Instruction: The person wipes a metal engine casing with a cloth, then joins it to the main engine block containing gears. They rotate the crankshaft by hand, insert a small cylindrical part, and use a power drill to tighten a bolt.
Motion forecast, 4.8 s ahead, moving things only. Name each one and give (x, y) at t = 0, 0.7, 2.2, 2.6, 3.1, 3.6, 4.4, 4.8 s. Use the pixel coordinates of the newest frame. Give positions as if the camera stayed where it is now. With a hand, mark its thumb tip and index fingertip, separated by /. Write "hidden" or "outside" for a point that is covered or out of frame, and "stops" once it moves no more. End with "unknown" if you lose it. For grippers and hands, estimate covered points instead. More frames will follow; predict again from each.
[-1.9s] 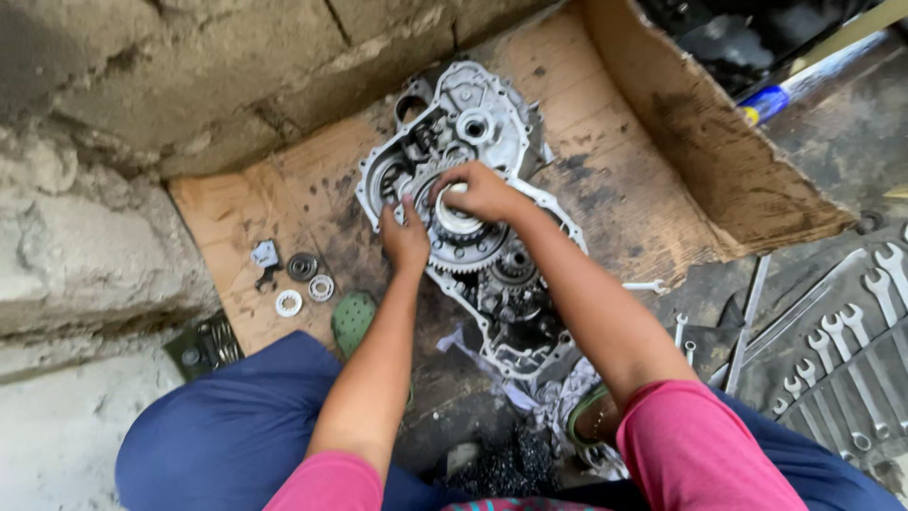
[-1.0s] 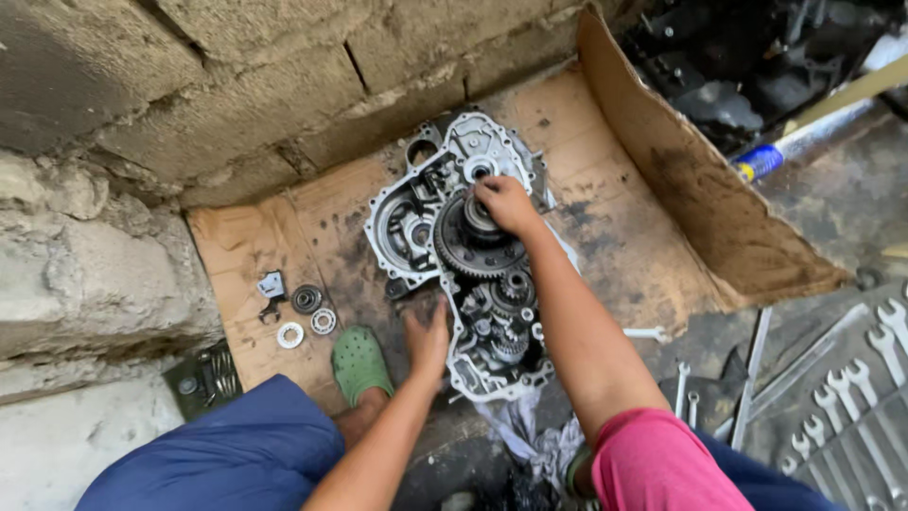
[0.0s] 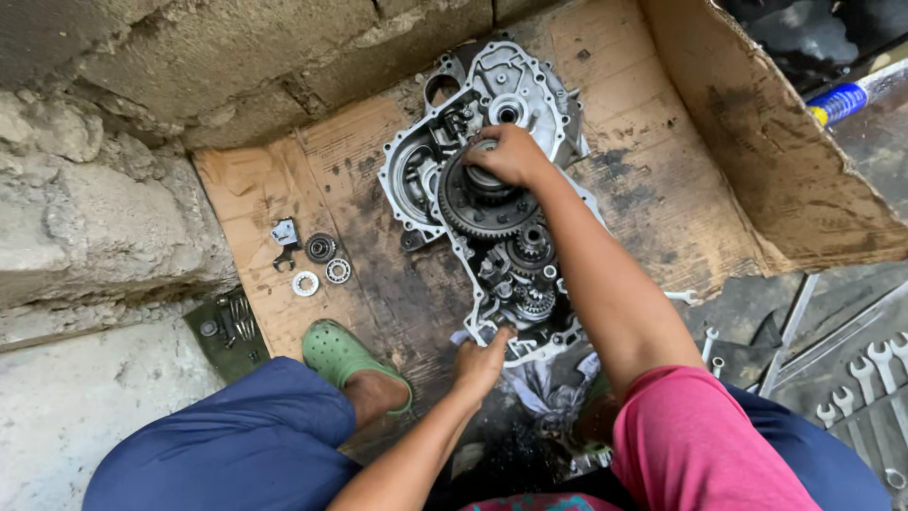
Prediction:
metal casing half containing gears: (516, 263) (450, 296) (432, 301) (438, 301) (430, 305) stops
large ring gear with bearing hub: (488, 189) (483, 232) (431, 231) (426, 234) (426, 234) (426, 234) (410, 237) (415, 235)
left hand: (510, 329)/(500, 345) (388, 332)/(358, 339) (383, 357)/(352, 362) (378, 355)/(355, 343) (335, 265)/(316, 233) (228, 332)/(214, 294) (214, 295)/(204, 257) (193, 319)/(187, 279)
right hand: (468, 159)/(475, 152) (487, 189)/(496, 187) (421, 182)/(429, 184) (561, 153)/(572, 126) (598, 323)/(605, 282) outside (386, 240)/(405, 190) (386, 231)/(425, 189)

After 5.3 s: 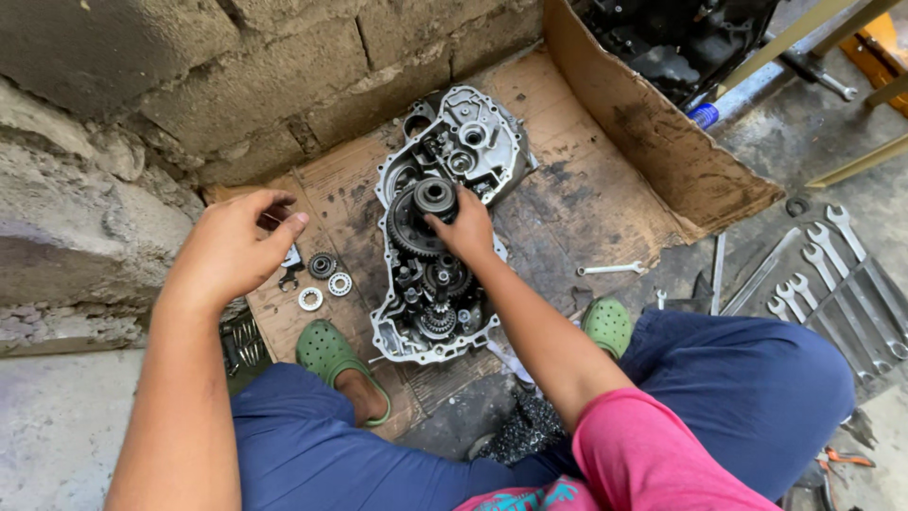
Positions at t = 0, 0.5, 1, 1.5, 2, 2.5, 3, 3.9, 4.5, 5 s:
left hand: (303, 221)/(285, 200) (320, 213)/(303, 193) (313, 206)/(298, 186) (315, 222)/(298, 202) (305, 223)/(291, 206) (295, 228)/(280, 214) (317, 230)/(300, 219) (307, 270)/(289, 255) (305, 264)/(287, 249) (311, 263)/(300, 247)
right hand: (427, 216)/(459, 181) (447, 226)/(459, 200) (438, 221)/(457, 183) (447, 231)/(461, 189) (423, 217)/(456, 171) (425, 213)/(430, 172) (436, 220)/(433, 179) (464, 283)/(462, 257) (458, 256)/(456, 253) (417, 272)/(431, 292)

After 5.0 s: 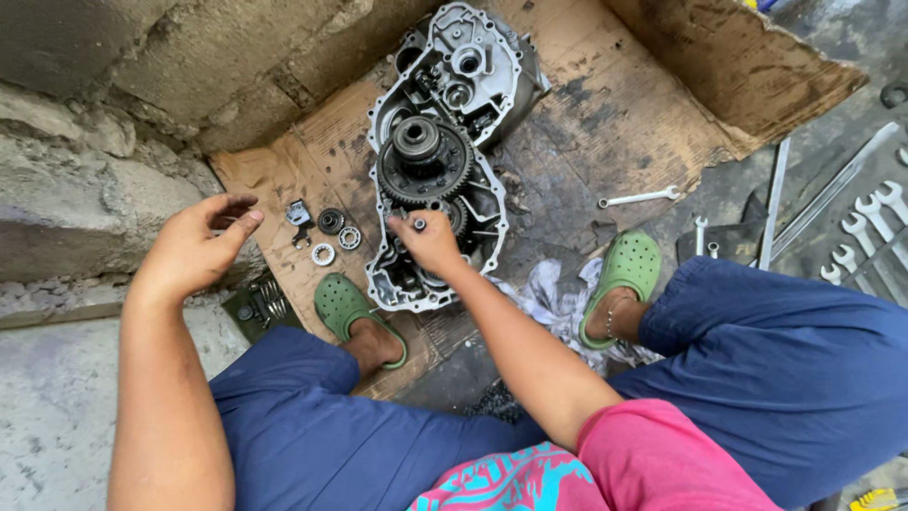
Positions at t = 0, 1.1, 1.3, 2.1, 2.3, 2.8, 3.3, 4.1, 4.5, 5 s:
small chrome cylindrical socket: hidden hidden hidden hidden hidden (757, 449) (757, 449) (760, 452) (781, 429) (841, 380)
left hand: (257, 219)/(252, 203) (255, 217)/(249, 201) (254, 219)/(249, 203) (255, 216)/(251, 202) (256, 208)/(253, 195) (296, 162)/(300, 158) (448, 177)/(447, 183) (420, 202)/(425, 199) (423, 202)/(426, 197) (434, 204)/(434, 205)

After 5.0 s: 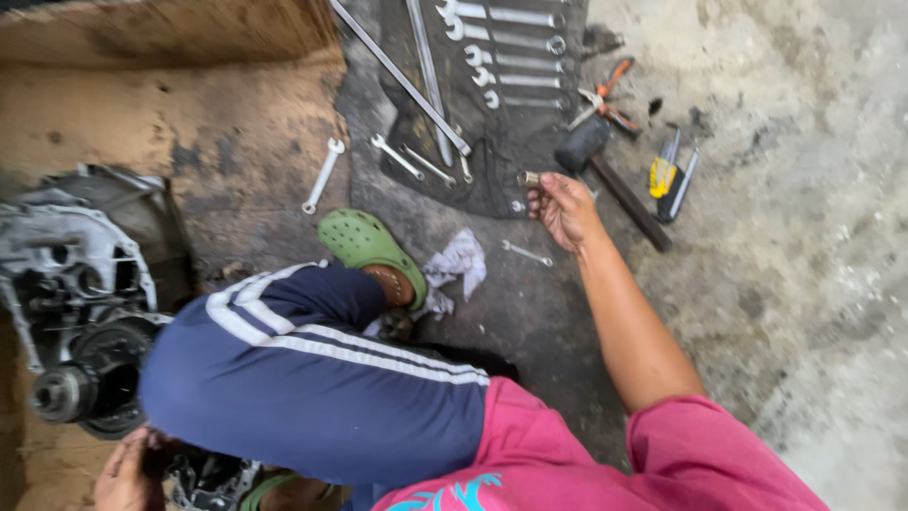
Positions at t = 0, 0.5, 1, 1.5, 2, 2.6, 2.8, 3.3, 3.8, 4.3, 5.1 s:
small chrome cylindrical socket: (532, 179) outside outside outside outside outside outside (118, 330) (118, 325) (128, 318) (133, 309)
left hand: (141, 424)/(149, 418) outside outside outside outside outside outside outside outside outside outside
right hand: (542, 178)/(528, 177) (4, 301)/outside outside outside outside outside outside (106, 358)/(98, 337) (122, 346)/(111, 335) (135, 339)/(121, 331) (131, 330)/(115, 318)

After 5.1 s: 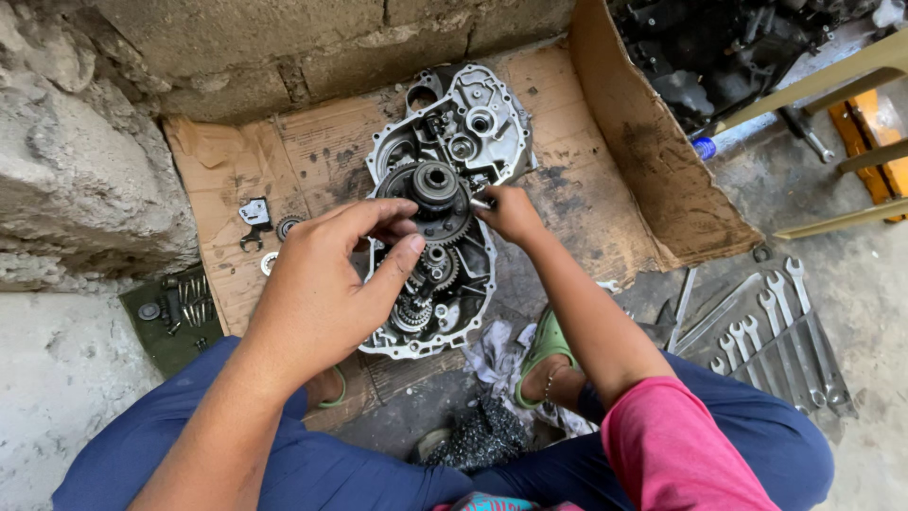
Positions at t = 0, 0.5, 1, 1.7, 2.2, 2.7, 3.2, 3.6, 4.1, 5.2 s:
small chrome cylindrical socket: (480, 203) (468, 199) (464, 204) (453, 214) (459, 216) (466, 202) (465, 203) (462, 204) (462, 202) (467, 212)
left hand: (412, 245)/(408, 211) (404, 247)/(398, 211) (405, 248)/(399, 212) (415, 237)/(411, 205) (383, 249)/(376, 213) (393, 248)/(384, 210) (403, 244)/(397, 210) (399, 241)/(396, 206) (416, 229)/(410, 194) (450, 240)/(441, 256)
right hand: (475, 213)/(479, 198) (467, 214)/(468, 198) (464, 215)/(464, 199) (453, 223)/(462, 216) (456, 224)/(467, 213) (463, 213)/(470, 201) (456, 215)/(462, 203) (454, 213)/(461, 204) (461, 217)/(461, 198) (529, 197)/(529, 183)

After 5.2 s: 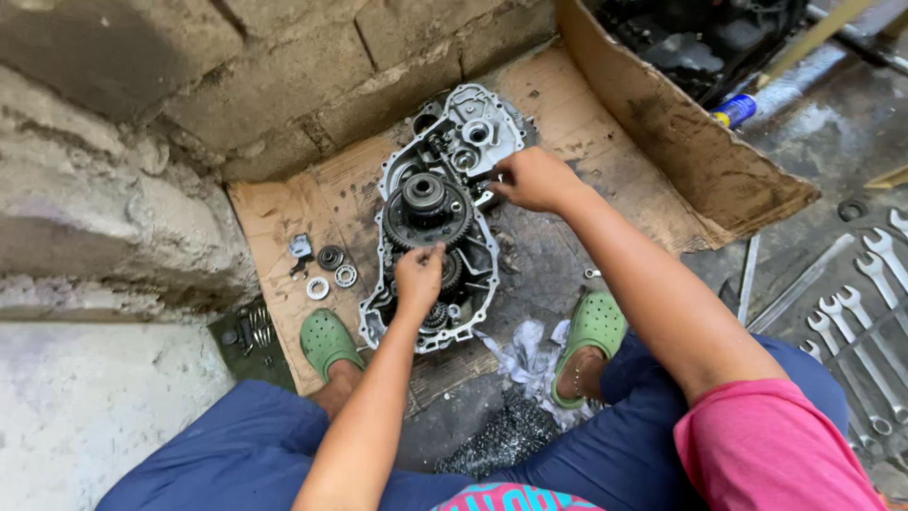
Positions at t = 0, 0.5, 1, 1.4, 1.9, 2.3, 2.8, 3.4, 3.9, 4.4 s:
large ring gear with bearing hub: (427, 212) (427, 212) (425, 242) (425, 235) (428, 219) stops
left hand: (441, 242)/(439, 259) (439, 270)/(436, 297) (444, 314)/(434, 339) (439, 292)/(429, 325) (433, 260)/(429, 293) (434, 248)/(429, 281) (433, 246)/(430, 277) (427, 253)/(423, 285) (420, 259)/(416, 284) (428, 257)/(420, 285)
right hand: (496, 188)/(497, 176) (456, 191)/(459, 183) (411, 215)/(409, 210) (413, 202)/(413, 200) (420, 170)/(414, 179) (424, 160)/(417, 172) (474, 121)/(479, 135) (712, 275)/(713, 283) (612, 482)/(630, 476) outside

